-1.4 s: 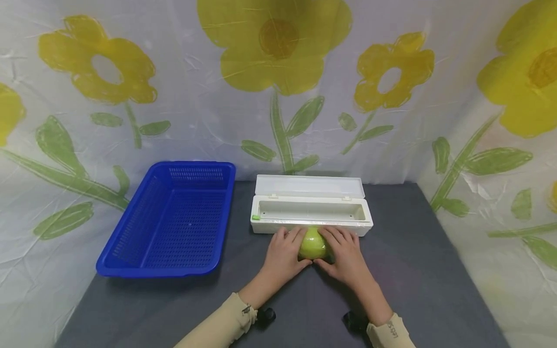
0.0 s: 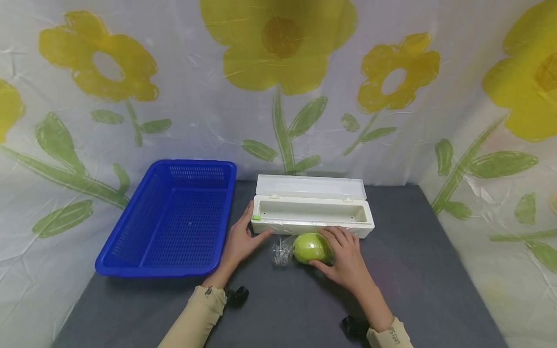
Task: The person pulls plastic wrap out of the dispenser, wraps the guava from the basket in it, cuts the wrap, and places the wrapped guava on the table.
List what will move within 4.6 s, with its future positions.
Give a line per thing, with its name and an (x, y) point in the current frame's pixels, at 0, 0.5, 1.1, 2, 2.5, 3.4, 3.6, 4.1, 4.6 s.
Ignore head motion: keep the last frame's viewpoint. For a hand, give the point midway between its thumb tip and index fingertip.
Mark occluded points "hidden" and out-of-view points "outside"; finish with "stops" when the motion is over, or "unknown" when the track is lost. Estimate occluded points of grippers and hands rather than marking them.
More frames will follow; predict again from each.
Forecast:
clear plastic wrap sheet: (302, 245) (314, 240) stops
right hand: (308, 246) (299, 232) (265, 213) (249, 218) (250, 217) (266, 218) (272, 218) (288, 219) (305, 220)

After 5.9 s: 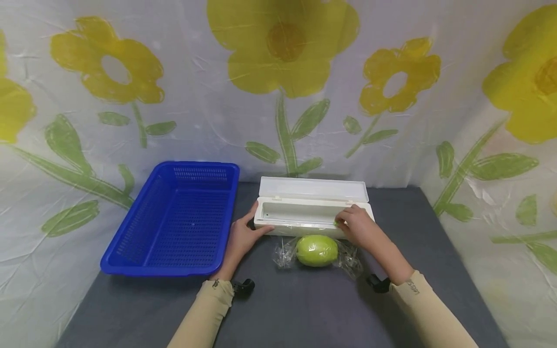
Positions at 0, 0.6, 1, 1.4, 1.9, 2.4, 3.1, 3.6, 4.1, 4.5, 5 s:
left hand: (260, 213) (260, 214) (260, 214) (260, 214) (260, 214) (259, 213) (260, 214) (261, 217) (266, 229) (267, 229) (266, 225)
right hand: (332, 224) (338, 224) (339, 225) (350, 225) (359, 225) (364, 225) (365, 227) (363, 226) (334, 230) stops

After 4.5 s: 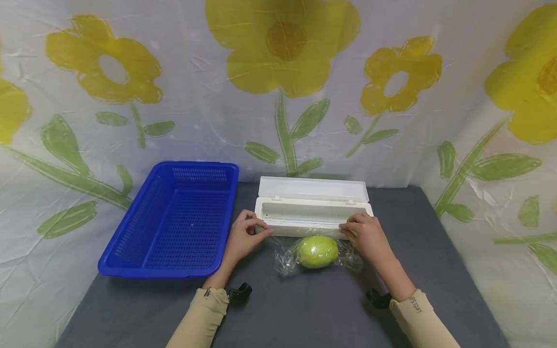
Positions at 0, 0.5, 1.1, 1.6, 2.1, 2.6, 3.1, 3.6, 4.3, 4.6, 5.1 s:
green guava: (318, 251) (317, 253) (317, 258) (317, 259) (318, 260) (318, 265) (321, 282) (325, 303) stops
clear plastic wrap sheet: (316, 244) (314, 245) (315, 249) (315, 248) (317, 249) (316, 252) (318, 261) (319, 272) (320, 273) (322, 276) (324, 283)
left hand: (266, 230) (266, 226) (267, 220) (266, 218) (268, 218) (266, 219) (265, 219) (264, 221) (266, 226) (266, 234) (265, 254)
right hand: (335, 230) (337, 230) (338, 233) (347, 236) (355, 233) (359, 233) (360, 235) (359, 235) (367, 236) (379, 242) (396, 260)

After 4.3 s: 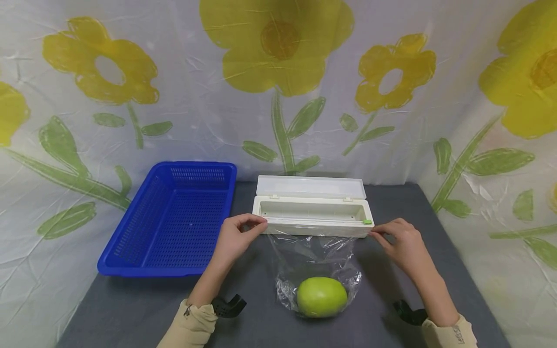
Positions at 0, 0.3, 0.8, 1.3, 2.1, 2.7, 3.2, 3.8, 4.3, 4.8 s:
clear plastic wrap sheet: (318, 270) (319, 273) (321, 279) (322, 293) (327, 310) (323, 305) (322, 302) (321, 296) stops
left hand: (263, 224) (263, 232) (262, 251) (265, 287) (267, 338) (261, 330) (257, 308) (260, 297) (255, 295) (301, 294)
right hand: (363, 233) (375, 238) (391, 255) (405, 287) (390, 329) (373, 328) (362, 315) (356, 304) (367, 293) (323, 304)

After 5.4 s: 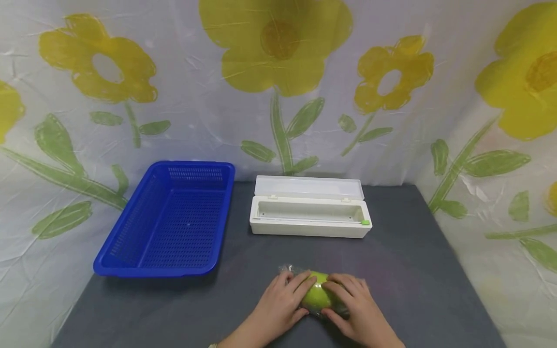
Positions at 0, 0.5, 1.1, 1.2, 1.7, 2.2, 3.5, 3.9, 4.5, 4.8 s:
green guava: (319, 292) (317, 279) (314, 269) (314, 268) (315, 267) (317, 267) (317, 269) (316, 270) (316, 272) (312, 276)
clear plastic wrap sheet: (319, 291) (317, 279) (313, 271) (313, 269) (314, 269) (316, 267) (317, 269) (316, 270) (320, 278) (315, 287)
left hand: (308, 294) (309, 278) (310, 263) (311, 266) (309, 266) (311, 261) (305, 264) (300, 267) (288, 253) (283, 255)
right hand: (313, 297) (311, 280) (310, 269) (309, 270) (310, 270) (314, 262) (318, 267) (319, 270) (324, 264) (320, 266)

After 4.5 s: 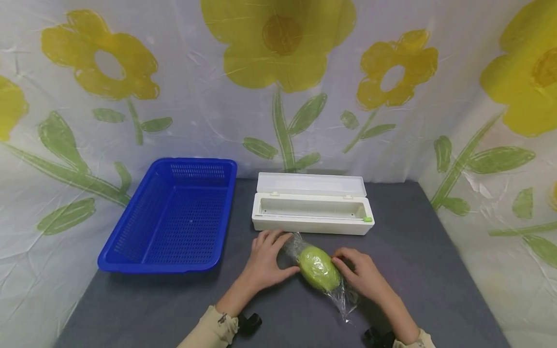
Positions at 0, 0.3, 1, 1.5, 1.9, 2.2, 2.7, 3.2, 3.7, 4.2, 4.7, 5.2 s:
green guava: (319, 269) (314, 273) (307, 274) (304, 274) stops
clear plastic wrap sheet: (322, 275) (318, 283) (308, 287) (305, 287) (304, 287) (304, 288) (303, 288) (302, 288) stops
left hand: (290, 250) (285, 252) (292, 251) (295, 255) (299, 256) (298, 255) (299, 252) (299, 255) (303, 259) (298, 251) stops
right hand: (326, 261) (322, 263) (312, 256) (306, 256) (305, 257) (304, 257) (307, 252) (303, 259) (301, 252) (295, 266) (298, 264) (299, 257)

